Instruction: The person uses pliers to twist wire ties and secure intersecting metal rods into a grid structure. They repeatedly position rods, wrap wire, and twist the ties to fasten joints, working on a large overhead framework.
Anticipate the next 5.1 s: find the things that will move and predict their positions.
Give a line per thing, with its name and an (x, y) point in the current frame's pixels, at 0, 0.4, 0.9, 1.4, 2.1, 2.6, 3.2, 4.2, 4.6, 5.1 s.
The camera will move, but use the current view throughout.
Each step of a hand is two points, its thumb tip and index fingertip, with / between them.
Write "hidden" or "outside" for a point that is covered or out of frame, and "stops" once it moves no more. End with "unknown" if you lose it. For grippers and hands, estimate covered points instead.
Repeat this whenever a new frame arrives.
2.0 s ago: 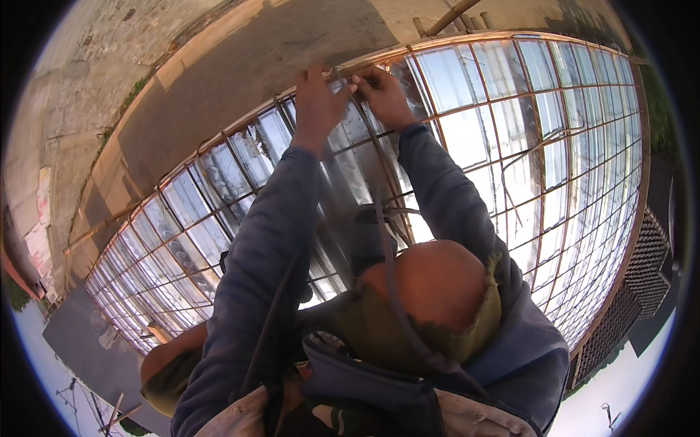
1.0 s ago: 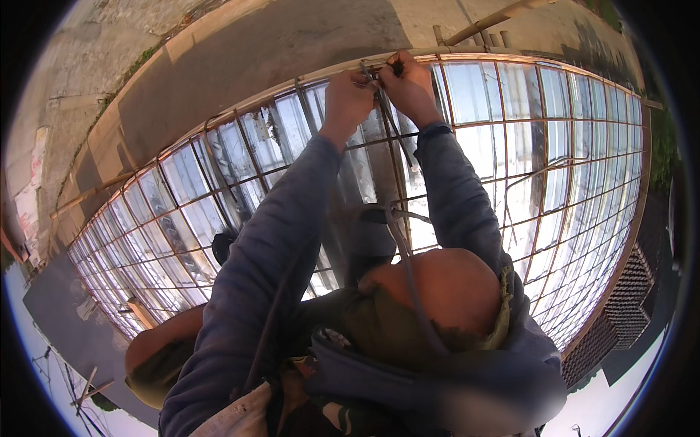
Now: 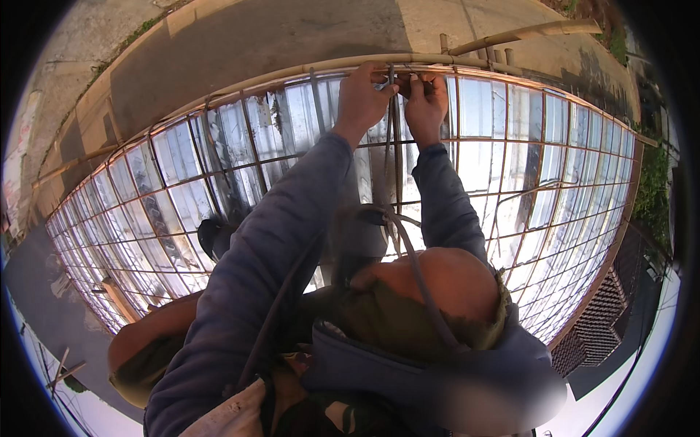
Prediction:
thin wire tie: (397, 82) (388, 75) (381, 78) (397, 89) (395, 79) (394, 74) (399, 78) (389, 71) (391, 76) (385, 76)
left hand: (398, 87)/(381, 69) (393, 89)/(373, 80) (395, 87)/(376, 68) (394, 89)/(375, 75) (396, 85)/(377, 64) (384, 78)/(384, 68) (397, 84)/(382, 73) (381, 80)/(374, 66) (384, 83)/(379, 76) (372, 97)/(363, 97)
right hand: (416, 77)/(416, 75) (395, 69)/(388, 57) (388, 69)/(380, 61) (402, 89)/(402, 89) (404, 73)/(405, 74) (410, 69)/(410, 74) (409, 77)/(409, 77) (397, 77)/(397, 71) (397, 82)/(399, 70) (392, 80)/(390, 71)

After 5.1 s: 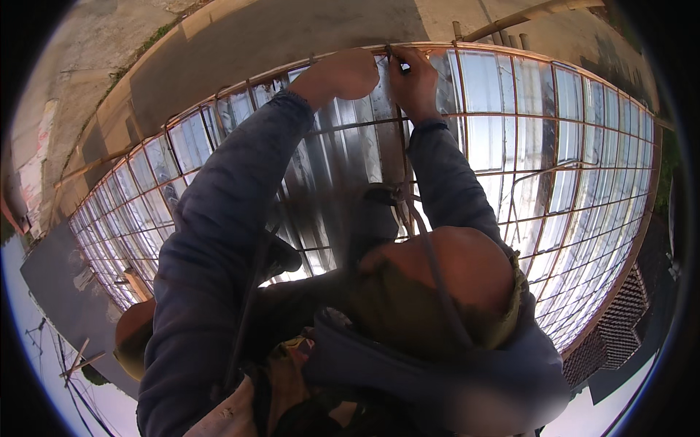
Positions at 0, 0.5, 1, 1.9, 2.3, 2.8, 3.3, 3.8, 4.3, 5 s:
long-handled metal pliers: (407, 200) hidden hidden hidden (421, 215) (416, 229) (436, 211) (441, 49) (398, 27) (404, 49)
thin wire tie: (386, 56) (386, 47) (379, 39) hidden hidden hidden hidden hidden hidden hidden
left hand: (375, 76)/(367, 78) (402, 28)/(382, 24) (370, 33)/(366, 40) (401, 50)/(394, 37) (321, 97)/(348, 66) (378, 22)/(373, 42) outside outside outside (431, 89)/(440, 56)
right hand: (394, 60)/(391, 50) (388, 64)/(382, 52) (397, 48)/(395, 40) (358, 95)/(373, 73) (443, 213)/(445, 199) (411, 244)/(414, 239) (428, 237)/(432, 225) (474, 82)/(485, 74) (431, 56)/(447, 50) (418, 75)/(434, 90)

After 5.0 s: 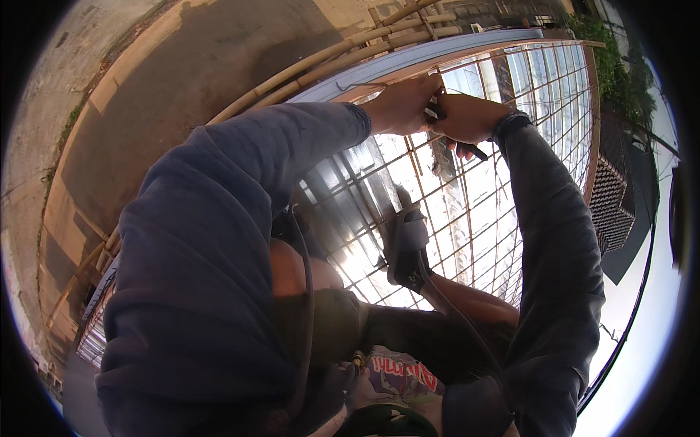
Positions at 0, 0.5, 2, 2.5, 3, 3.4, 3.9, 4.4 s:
long-handled metal pliers: (440, 118) (449, 115) (454, 117) (418, 127) (441, 118) (444, 112) (455, 141) (454, 131)
left hand: (434, 124)/(435, 93) (433, 124)/(438, 108) (449, 130)/(450, 124) (442, 148)/(450, 143) (461, 133)/(468, 119) (462, 120)/(466, 108) (446, 141)/(448, 130) (444, 144)/(447, 131)
right hand: (436, 126)/(445, 132) (477, 125)/(477, 118) (475, 131)/(477, 115) (427, 177)/(439, 176) (467, 158)/(479, 164) (481, 128)/(483, 119) (513, 167)/(517, 162) (544, 221)/(541, 203)

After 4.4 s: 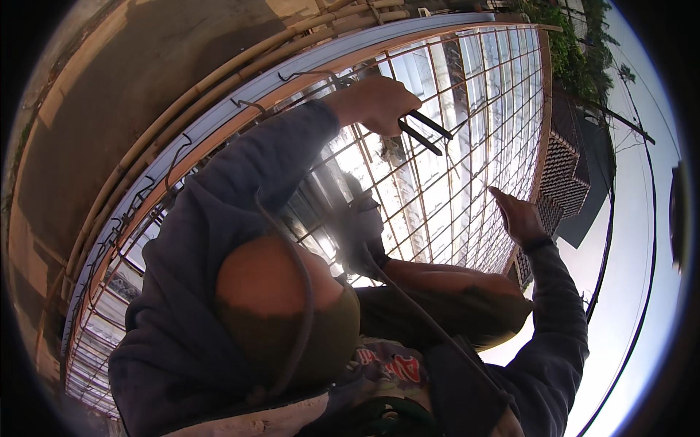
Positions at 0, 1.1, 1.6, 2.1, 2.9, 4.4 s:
long-handled metal pliers: (407, 118) (401, 115) (375, 128) (397, 85) (390, 85) (392, 88)
left hand: (396, 132)/(399, 119) (402, 125)/(418, 105) (360, 115)/(365, 126) (353, 135)/(362, 145) (356, 131)/(364, 142) (352, 120)/(363, 129)
right hand: (502, 203)/(498, 185) (411, 130)/(427, 150) (391, 154)/(397, 176) (441, 106)/(441, 97) (433, 96)/(435, 91) (420, 116)/(424, 97)

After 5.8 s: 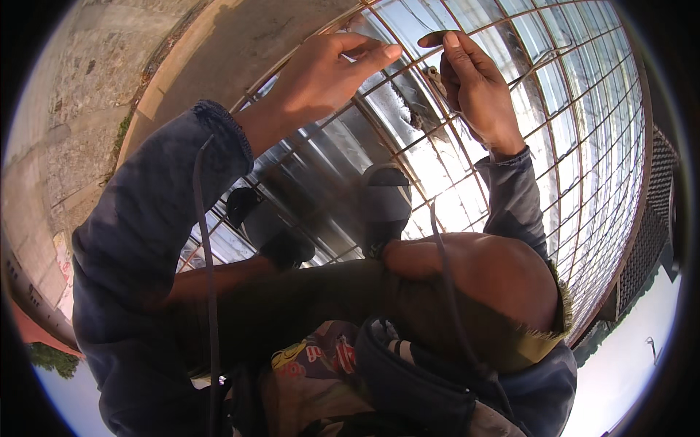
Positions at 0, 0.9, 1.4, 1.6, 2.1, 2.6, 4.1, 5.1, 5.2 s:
long-handled metal pliers: (443, 79) (455, 101) stops
thin wire tie: hidden (389, 103) (382, 108) (383, 108) (360, 113) (353, 110) (354, 110) (353, 132) (351, 131)
left hand: (390, 59)/(373, 62) (369, 116)/(352, 116) (366, 118)/(353, 111) (363, 120)/(348, 112) (333, 109)/(332, 100) (334, 108)/(332, 107) (339, 117)/(341, 111) (336, 109)/(336, 110) (335, 109)/(336, 109)
right hand: (441, 43)/(417, 51) (416, 108)/(412, 105) (404, 106)/(400, 103) (407, 105)/(404, 104) (385, 117)/(382, 112) (371, 111)/(374, 109) (366, 115)/(370, 111) (369, 150)/(368, 150) (368, 150)/(367, 149)

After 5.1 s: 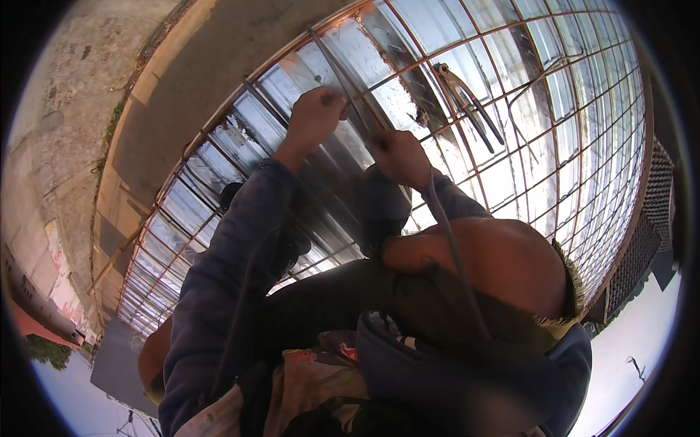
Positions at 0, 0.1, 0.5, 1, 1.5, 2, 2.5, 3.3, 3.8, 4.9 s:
thin wire tie: (358, 125) (355, 123) (351, 111) (352, 101) (351, 105) (349, 109) (348, 112) (350, 106) (359, 109) (362, 111)
left hand: (341, 99)/(341, 100) (340, 99)/(340, 99) (331, 88)/(331, 90) (341, 96)/(338, 92) (350, 130)/(351, 125) (341, 115)/(341, 113) (349, 120)/(334, 108) (343, 111)/(340, 102) (357, 106)/(341, 102) (360, 110)/(340, 104)
right hand: (374, 145)/(372, 144) (373, 145)/(372, 144) (364, 128)/(368, 130) (355, 115)/(362, 117) (356, 113)/(356, 111) (357, 110)/(351, 111) (358, 115)/(367, 116) (354, 104)/(351, 111) (365, 116)/(373, 118) (368, 139)/(363, 107)

